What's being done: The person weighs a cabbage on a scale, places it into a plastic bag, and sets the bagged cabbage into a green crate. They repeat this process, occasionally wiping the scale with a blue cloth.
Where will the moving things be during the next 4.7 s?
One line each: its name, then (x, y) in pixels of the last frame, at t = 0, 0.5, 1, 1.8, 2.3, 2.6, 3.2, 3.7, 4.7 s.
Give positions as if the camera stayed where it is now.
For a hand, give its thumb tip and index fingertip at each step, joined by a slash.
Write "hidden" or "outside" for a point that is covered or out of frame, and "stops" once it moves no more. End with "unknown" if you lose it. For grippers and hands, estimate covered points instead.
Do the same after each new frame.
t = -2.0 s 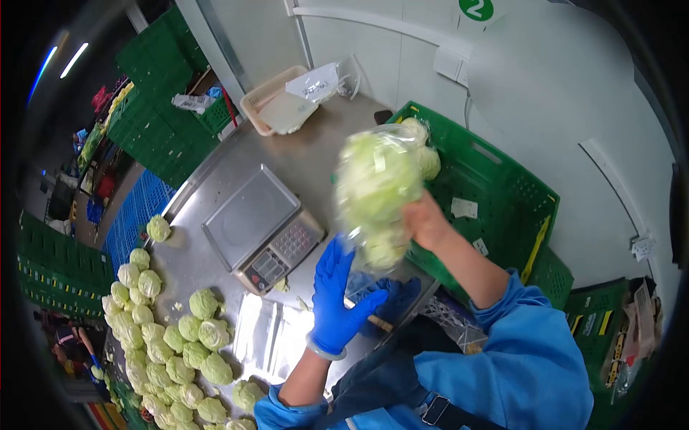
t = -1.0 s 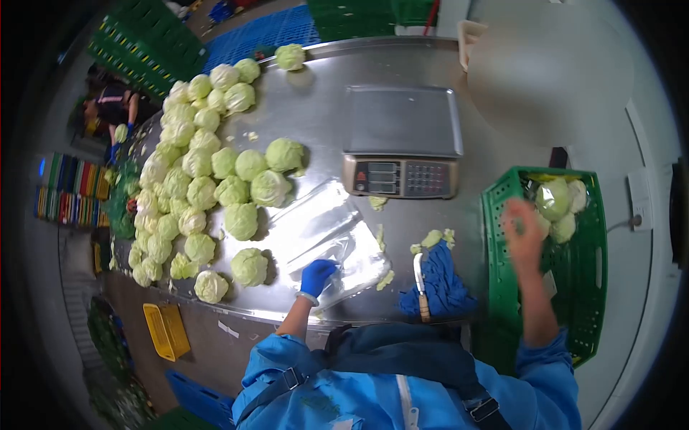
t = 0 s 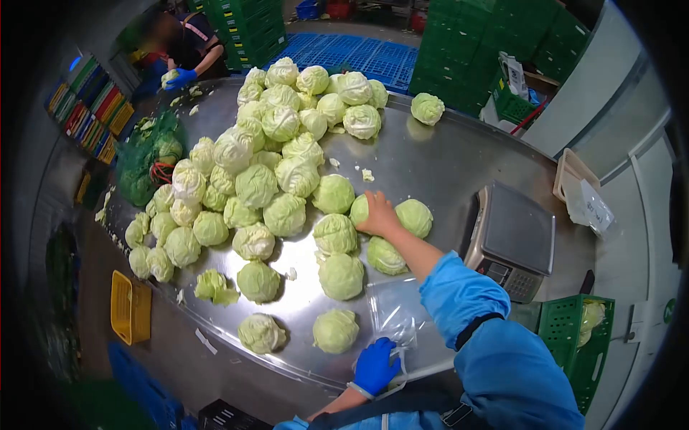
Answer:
small green cabbage: (365, 212) (513, 214) (526, 241) (526, 241) (526, 241) (526, 241) (526, 241) (526, 241) (440, 372)
green cabbage: (412, 218) (412, 218) (412, 218) (412, 218) (412, 218) (412, 218) (467, 188) (523, 211) (533, 221)
pale whitish cabbage: (297, 175) (297, 175) (297, 175) (335, 171) (468, 272) (440, 251) (446, 253) stops
clear plastic bag: (395, 317) (416, 331) (412, 333) (408, 330) (421, 336) (424, 335) (440, 335) (449, 335) (473, 352)
left hand: (392, 357)/(396, 347) (392, 354)/(403, 345) (405, 352)/(420, 340) (382, 356)/(393, 339) (393, 359)/(409, 352) (402, 360)/(418, 350) (407, 354)/(426, 346) (423, 353)/(440, 344) (448, 388)/(477, 363)
right hand: (359, 225)/(369, 191) (506, 221)/(527, 196) (382, 264)/(377, 227) (328, 189)/(337, 148) (471, 277)/(484, 254) (431, 257)/(443, 222) (460, 207)/(480, 171) (525, 223)/(545, 196) (472, 370)/(462, 357)

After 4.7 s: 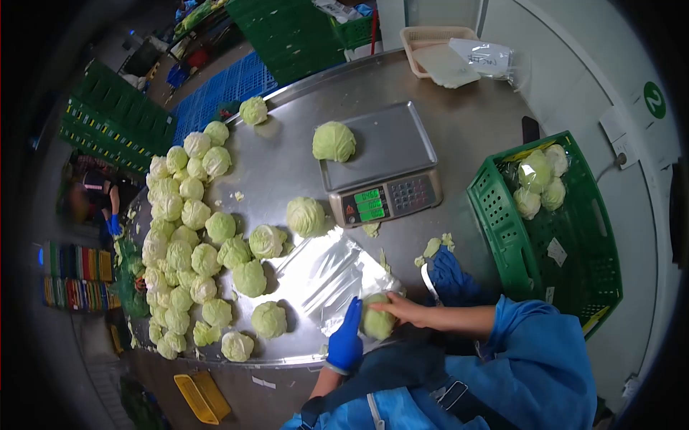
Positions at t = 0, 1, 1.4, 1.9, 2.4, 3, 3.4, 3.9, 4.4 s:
small green cabbage: (377, 316) (338, 297) (338, 297) (338, 297) (338, 297) (347, 300) stops
green cabbage: (334, 142) (323, 139) (345, 273) (355, 332) (301, 360) (353, 350) (359, 350) (363, 353) (366, 348)
clear plastic bag: (353, 292) (333, 299) (334, 312) (325, 333) (305, 350) (345, 337) (349, 340) (355, 343) (357, 339)
left hand: (351, 336)/(358, 303) (312, 337)/(300, 293) (315, 327)/(310, 284) (325, 361)/(322, 322) (294, 366)/(288, 335) (327, 373)/(313, 361) (342, 378)/(334, 364) stops
right hand: (371, 309)/(377, 296) (330, 155)/(326, 119) (382, 253)/(339, 254) (352, 335)/(363, 305) (335, 332)/(343, 329) (390, 359)/(396, 358) (368, 388)/(364, 382) (359, 394)/(362, 389) (352, 391)/(352, 386)

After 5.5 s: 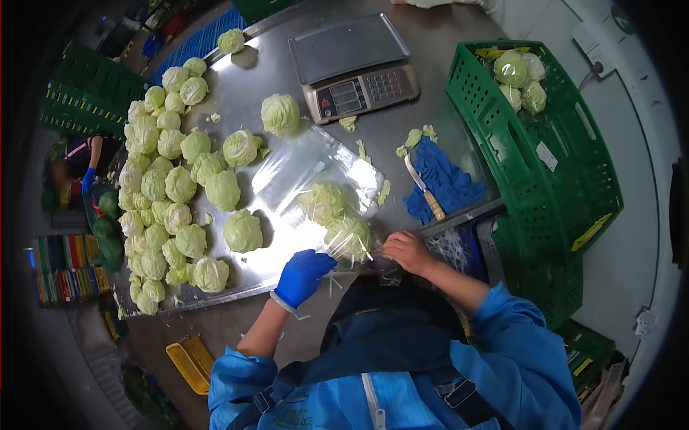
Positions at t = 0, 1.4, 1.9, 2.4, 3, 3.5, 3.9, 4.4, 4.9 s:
small green cabbage: (322, 202) hidden hidden hidden hidden hidden hidden (503, 133) (487, 120)
green cabbage: (348, 238) (286, 238) (313, 248) (315, 251) (316, 246) (317, 242) (305, 187) (558, 67) (498, 70)
clear plastic bag: (339, 226) (284, 237) (309, 246) (313, 248) (312, 245) (310, 242) (306, 189) (544, 87) (502, 82)
left hand: (324, 272)/(332, 263) (247, 252)/(267, 251) (276, 254)/(291, 258) (305, 251)/(309, 255) (262, 258)/(259, 248) (310, 257)/(295, 227) (325, 227)/(308, 195) (491, 107)/(466, 41) (398, 158)/(394, 145)
right hand: (390, 258)/(386, 252) (322, 208)/(322, 215) (338, 217)/(342, 224) (336, 224)/(335, 215) unknown

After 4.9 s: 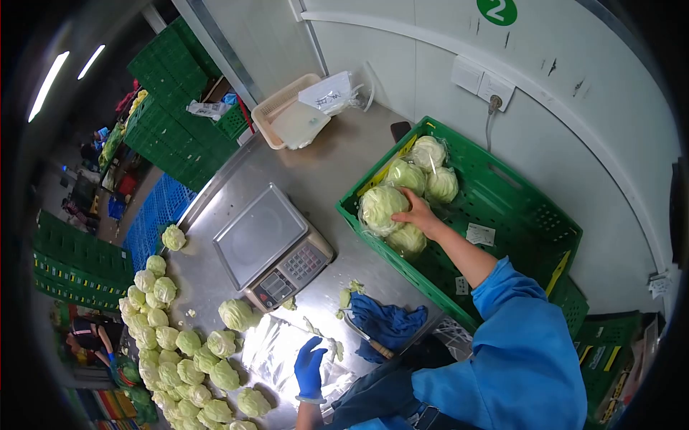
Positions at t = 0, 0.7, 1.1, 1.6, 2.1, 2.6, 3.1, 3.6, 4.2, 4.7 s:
round green cabbage: (253, 402) (253, 402) (253, 402) (253, 402) (253, 402) (249, 406) (248, 244) (242, 248) (264, 279) (288, 408)
clear plastic bag: (391, 220) (377, 209) stops
clear plastic bag: hidden (301, 361) (313, 373) (283, 383) (274, 393) (273, 383) (235, 386) (269, 362) (281, 361) (269, 391)
left hand: (321, 352)/(316, 340) (313, 377)/(312, 374) (311, 382)/(309, 380) (291, 400)/(287, 389) (278, 408)/(277, 406) (285, 402)/(285, 398) (237, 403)/(226, 390) (267, 391)/(265, 387) (295, 380)/(280, 368) (284, 420)/(261, 403)
right hand: (390, 219)/(396, 189) (387, 230)/(373, 214) (331, 293)/(325, 289) (286, 386)/(288, 388) (250, 399)/(242, 389) (246, 414)/(228, 397) (236, 258)/(232, 229) (242, 264)/(239, 231) (262, 267)/(250, 274) (284, 414)/(271, 392)

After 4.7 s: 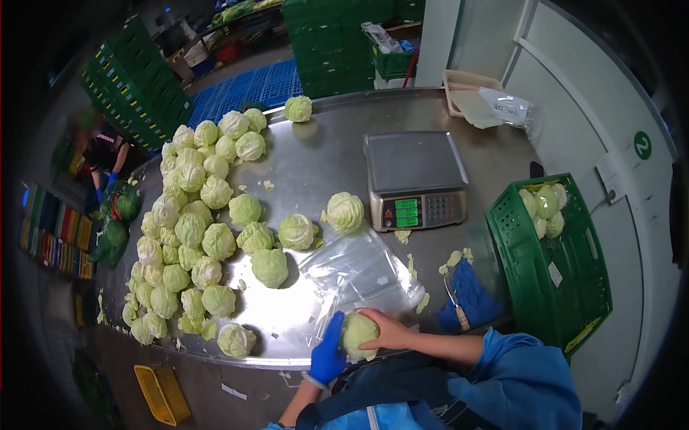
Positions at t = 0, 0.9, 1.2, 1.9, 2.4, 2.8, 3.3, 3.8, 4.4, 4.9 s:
round green cabbage: (360, 335) (324, 357) (335, 354) (333, 354) (332, 356) (329, 353) (333, 351) (331, 350) (346, 317) (566, 245)
clear plastic bag: (355, 306) (330, 371) (350, 375) (347, 374) (344, 373) (344, 374) (332, 354) (326, 353) (347, 316) (565, 247)
left hand: (349, 348)/(340, 317) (300, 389)/(296, 380) (328, 409)/(315, 395) (331, 413)/(320, 396) (330, 409)/(317, 394) (306, 411)/(289, 392) (293, 366)/(312, 367) (308, 360)/(317, 360) (312, 316)/(325, 315) (467, 292)/(470, 289)
right hand: (362, 340)/(357, 309) (372, 373)/(382, 373) (394, 379)/(402, 374) (403, 410)/(407, 403) outside/(355, 428) (443, 369)/(426, 357) (349, 336)/(357, 352) (339, 366)/(311, 348) (375, 295)/(353, 308) (583, 248)/(569, 240)

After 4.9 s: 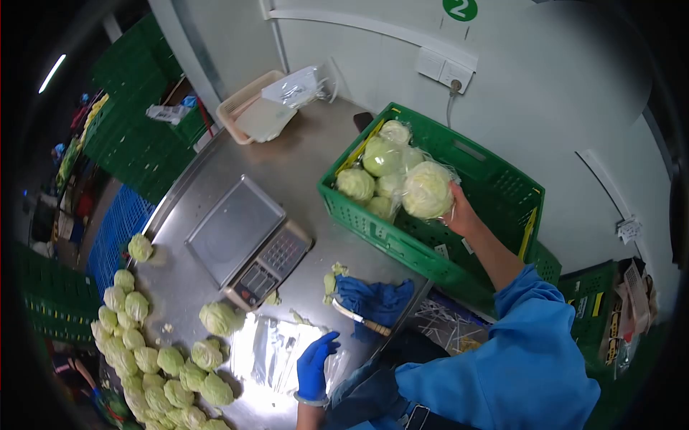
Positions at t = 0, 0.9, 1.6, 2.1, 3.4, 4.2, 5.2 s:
pale whitish cabbage: (220, 319) (220, 319) (220, 319) (220, 319) (216, 320) (230, 219) (224, 222)
blue cloth: (374, 302) (363, 301) (202, 178) (184, 234) (302, 195) stops
left hand: (326, 347)/(333, 336) (288, 337)/(288, 329) (260, 311)/(234, 305) (271, 316)/(250, 312) (313, 377)/(302, 372) (281, 386)/(275, 379) (286, 393)/(280, 380)
right hand: (451, 181)/(430, 181) (381, 302)/(364, 296) (203, 173)/(199, 156) (197, 240)/(182, 244) (225, 334)/(198, 318) (234, 245)/(220, 252) (228, 237)/(207, 210)

